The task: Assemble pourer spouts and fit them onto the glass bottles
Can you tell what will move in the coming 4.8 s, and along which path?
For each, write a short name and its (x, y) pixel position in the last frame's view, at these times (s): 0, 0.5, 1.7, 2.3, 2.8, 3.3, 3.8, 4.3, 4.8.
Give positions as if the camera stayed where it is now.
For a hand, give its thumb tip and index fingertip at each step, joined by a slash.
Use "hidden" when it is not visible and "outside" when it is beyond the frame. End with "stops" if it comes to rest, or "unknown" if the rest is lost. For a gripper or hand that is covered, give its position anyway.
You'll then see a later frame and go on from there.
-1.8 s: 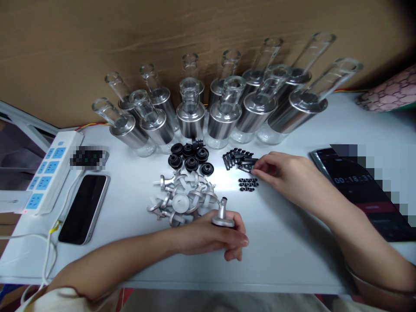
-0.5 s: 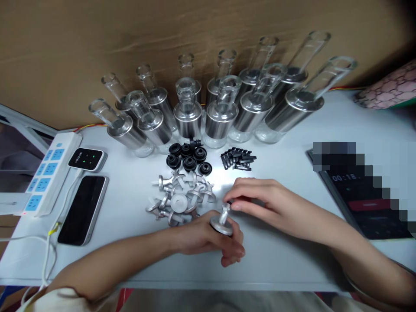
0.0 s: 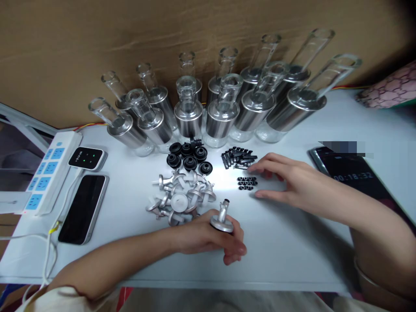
silver pourer spout: (222, 219) (221, 218) (221, 219) (224, 225) stops
small black ring cap: (226, 202) (225, 201) (224, 201) (231, 206) (256, 178) (257, 172) (251, 183) (251, 183) hidden
left hand: (251, 251)/(235, 252) (249, 249)/(235, 250) (249, 250)/(234, 250) (253, 258)/(231, 256) (255, 265)/(235, 260) (255, 270)/(235, 260) (254, 265)/(235, 258) (255, 265)/(236, 257) (256, 263)/(236, 254)
right hand: (253, 189)/(247, 173) (250, 190)/(242, 179) (246, 196)/(235, 188) (232, 206)/(225, 214) (257, 178)/(254, 184) (261, 173)/(255, 175) (258, 185)/(249, 186) (263, 183)/(251, 185) (256, 192)/(253, 191)

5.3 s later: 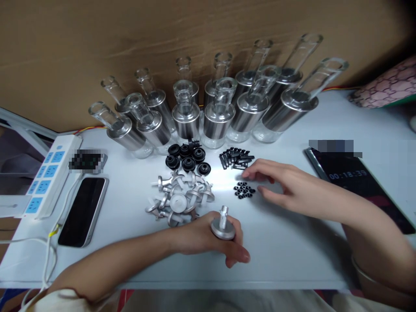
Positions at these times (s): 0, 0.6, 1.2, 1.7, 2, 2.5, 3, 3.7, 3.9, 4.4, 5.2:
left hand: (254, 262)/(237, 255) (252, 261)/(235, 253) (253, 260)/(234, 253) (253, 262)/(233, 254) (253, 261)/(233, 254) (253, 261)/(235, 254) (253, 261)/(235, 253) (253, 260)/(234, 253) (254, 261)/(235, 253) (246, 257)/(220, 245) (258, 239)/(229, 235)
right hand: (256, 187)/(244, 182) (251, 179)/(238, 186) (253, 189)/(229, 200) (257, 187)/(228, 191) (258, 188)/(231, 193) (260, 188)/(231, 192) (262, 181)/(247, 187) (256, 184)/(239, 188) (252, 184)/(238, 188) (234, 210)/(226, 199) (228, 203)/(258, 224)

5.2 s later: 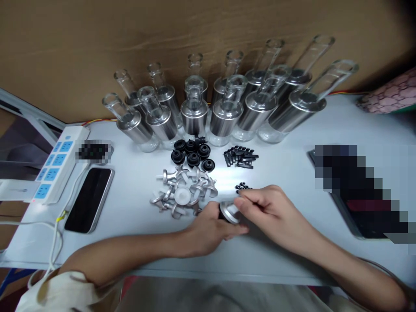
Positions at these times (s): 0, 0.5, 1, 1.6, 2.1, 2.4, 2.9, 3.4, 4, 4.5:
silver pourer spout: (229, 211) (229, 219) (229, 218) (230, 219) (224, 210) (225, 212) (230, 219) (236, 229) (232, 225) (224, 217)
black round stopper: (222, 214) (223, 226) (224, 226) (223, 222) (222, 220) (221, 218) (225, 225) (229, 234) (228, 231) (220, 226)
left hand: (259, 232)/(231, 228) (249, 252)/(214, 236) (254, 251)/(216, 236) (255, 250)/(220, 236) (240, 232)/(204, 227) (236, 229)/(204, 232) (241, 245)/(207, 243) (261, 255)/(227, 252) (254, 252)/(226, 255) (232, 244)/(202, 246)
right hand: (232, 197)/(260, 218) (240, 218)/(223, 209) (234, 210)/(239, 213) (234, 205)/(238, 211) (231, 202)/(220, 198) (230, 207)/(222, 202) (235, 228)/(233, 214) (229, 219)/(250, 230) (237, 211)/(252, 224) (243, 211)/(231, 222)

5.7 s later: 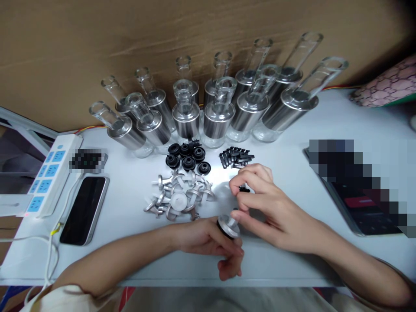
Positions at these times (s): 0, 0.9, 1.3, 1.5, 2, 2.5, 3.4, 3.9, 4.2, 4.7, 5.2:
silver pourer spout: (229, 224) (232, 227) (225, 222) (222, 227) (226, 224) (242, 211) (259, 181) (258, 180) (256, 180) (254, 179) (252, 178)
black round stopper: (225, 232) (227, 236) (221, 232) (217, 238) (222, 234) (225, 228) (165, 157) (173, 161) stops
left hand: (246, 252)/(225, 259) (251, 253)/(226, 256) (241, 249)/(216, 263) (233, 261)/(202, 271) (247, 251)/(218, 265) (258, 253)/(228, 259) (155, 163)/(166, 151) (165, 154)/(174, 154) (170, 152)/(175, 150) (160, 150)/(167, 149) (160, 154)/(169, 153)
right hand: (232, 210)/(250, 220) (232, 205)/(246, 221) (238, 201)/(222, 204) (236, 213)/(223, 212) (233, 212)/(229, 211) (246, 190)/(253, 202) (270, 165)/(274, 183) (269, 166)/(275, 183) (266, 166)/(274, 182) (264, 167)/(271, 181) (263, 166)/(269, 180)

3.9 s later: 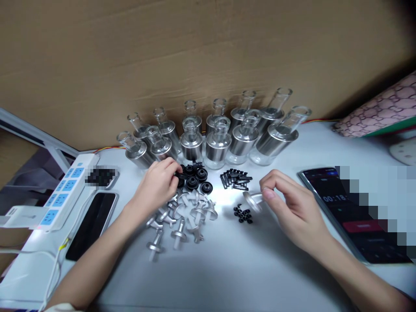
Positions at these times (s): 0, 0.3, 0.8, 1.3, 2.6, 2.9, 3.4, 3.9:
left hand: (173, 174)/(181, 174) (178, 172)/(181, 171) (169, 170)/(175, 169) (168, 174)/(176, 173) (180, 282)/(183, 211) (190, 259)/(190, 204) (192, 243)/(193, 210) (187, 239)/(190, 211)
right hand: (262, 188)/(268, 203) (260, 188)/(267, 202) (258, 188)/(265, 201) (257, 188)/(263, 201) (195, 244)/(193, 206) (200, 236)/(192, 208) (199, 235)/(193, 207) (216, 226)/(195, 206)

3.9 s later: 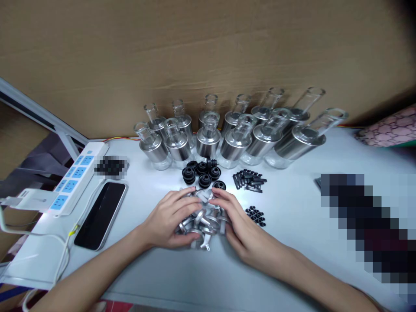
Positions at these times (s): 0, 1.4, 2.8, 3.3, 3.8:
left hand: (200, 236)/(203, 209) (197, 256)/(203, 203) (201, 234)/(203, 208) (199, 228)/(202, 210) (199, 228)/(202, 213)
right hand: (229, 226)/(208, 204) (227, 217)/(221, 213) (213, 230)/(206, 207) (220, 213)/(219, 199) (217, 220)/(218, 200)

